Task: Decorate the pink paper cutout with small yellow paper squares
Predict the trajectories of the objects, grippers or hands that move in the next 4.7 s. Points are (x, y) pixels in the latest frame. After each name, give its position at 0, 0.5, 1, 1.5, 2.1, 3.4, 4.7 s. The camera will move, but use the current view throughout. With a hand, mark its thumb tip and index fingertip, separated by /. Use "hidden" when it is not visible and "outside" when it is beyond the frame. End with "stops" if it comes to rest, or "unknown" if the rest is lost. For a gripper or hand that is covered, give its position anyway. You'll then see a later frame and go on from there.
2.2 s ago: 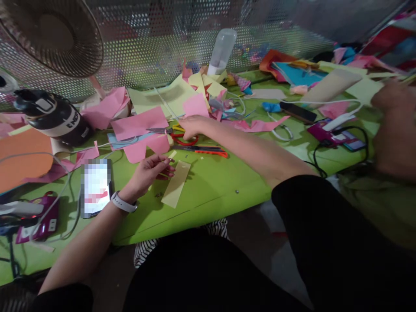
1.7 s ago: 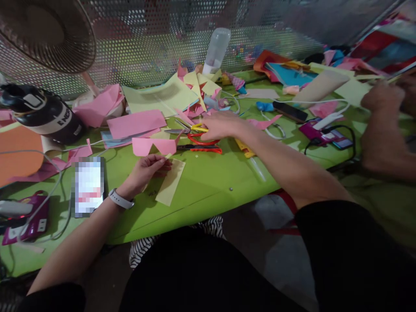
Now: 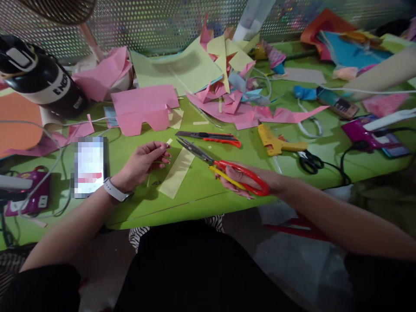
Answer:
red and yellow scissors: (220, 167) (209, 169) (208, 170) (208, 173) (208, 172) (215, 171) (214, 173)
thin yellow paper strip: (162, 152) (162, 156) (161, 159) (162, 158) (160, 160) (160, 168) (157, 169)
left hand: (168, 146)/(167, 149) (168, 149)/(167, 152) (168, 152)/(169, 151) stops
right hand: (220, 170)/(219, 180) (203, 178)/(213, 179) (198, 180)/(210, 178) (200, 183)/(210, 180) (199, 181)/(212, 179) (204, 185)/(216, 179) (204, 185)/(218, 182)

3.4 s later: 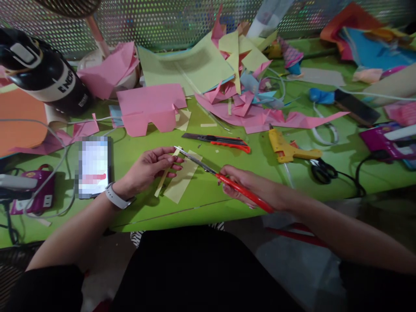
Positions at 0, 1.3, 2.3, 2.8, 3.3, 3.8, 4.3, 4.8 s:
left hand: (175, 159)/(177, 152) (175, 158)/(179, 148) (175, 159)/(176, 156) (173, 157)/(176, 140) (172, 158)/(167, 134) (174, 159)/(168, 136) (175, 161)/(170, 139) (174, 162)/(171, 142)

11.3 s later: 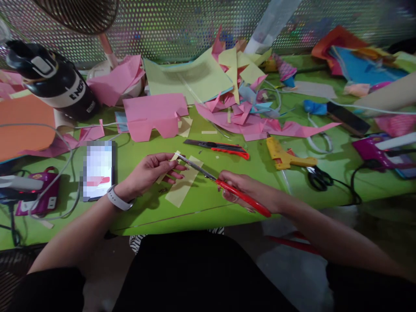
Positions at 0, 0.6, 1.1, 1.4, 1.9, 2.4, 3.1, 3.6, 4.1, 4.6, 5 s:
red and yellow scissors: (222, 184) (222, 184) (223, 180) (227, 183) (237, 120) (234, 123) (229, 124) stops
thin yellow paper strip: (169, 166) (169, 168) (154, 160) (148, 159) hidden hidden hidden hidden hidden hidden hidden
left hand: (179, 163)/(183, 162) (179, 164)/(183, 162) (167, 159)/(168, 161) (164, 152)/(163, 157) (201, 103)/(203, 104) (195, 118)/(200, 102) (190, 183)/(191, 164) (190, 177)/(197, 170) (188, 180)/(200, 173) (186, 184)/(198, 177) (192, 199)/(201, 179)
right hand: (216, 193)/(224, 191) (215, 194)/(225, 191) (222, 188)/(228, 189) (220, 189)/(229, 188) (232, 127)/(241, 120) (227, 128)/(226, 125) (208, 146)/(210, 145) (207, 140)/(210, 134) (207, 143)/(209, 140) (208, 145)/(207, 142) (204, 147)/(204, 143)

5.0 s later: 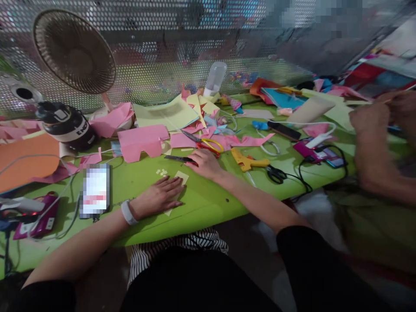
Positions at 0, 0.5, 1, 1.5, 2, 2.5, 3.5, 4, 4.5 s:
left hand: (180, 206)/(186, 187) (179, 199)/(188, 186) (179, 198)/(188, 188) (179, 199)/(187, 191) (178, 196)/(185, 186) (176, 192)/(185, 183) (135, 154)/(129, 153) (132, 152)/(127, 154) (137, 158)/(130, 160)
right hand: (186, 163)/(186, 160) (226, 128)/(223, 131) (203, 148)/(200, 147) (196, 149)/(194, 148) (195, 147)/(196, 149) (192, 148)/(192, 150) (224, 126)/(222, 126) (242, 161)/(236, 157) (252, 168)/(245, 158)

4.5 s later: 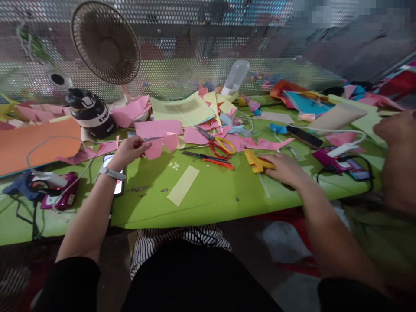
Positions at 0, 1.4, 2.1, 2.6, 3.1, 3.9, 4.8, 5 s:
pink notched paper cutout: (161, 145) (176, 148) (179, 149) (180, 151) (181, 152) (181, 152) (176, 150) (175, 150)
yellow hot glue gun: (257, 162) hidden (187, 159) (185, 163) (185, 162) (186, 163) (190, 154) (201, 147)
left hand: (152, 147)/(145, 149) (161, 157)/(160, 152) (164, 159)/(163, 154) (165, 162)/(164, 154) (166, 162)/(165, 155) (166, 162)/(166, 155) (162, 161)/(163, 151) (162, 161)/(162, 150)

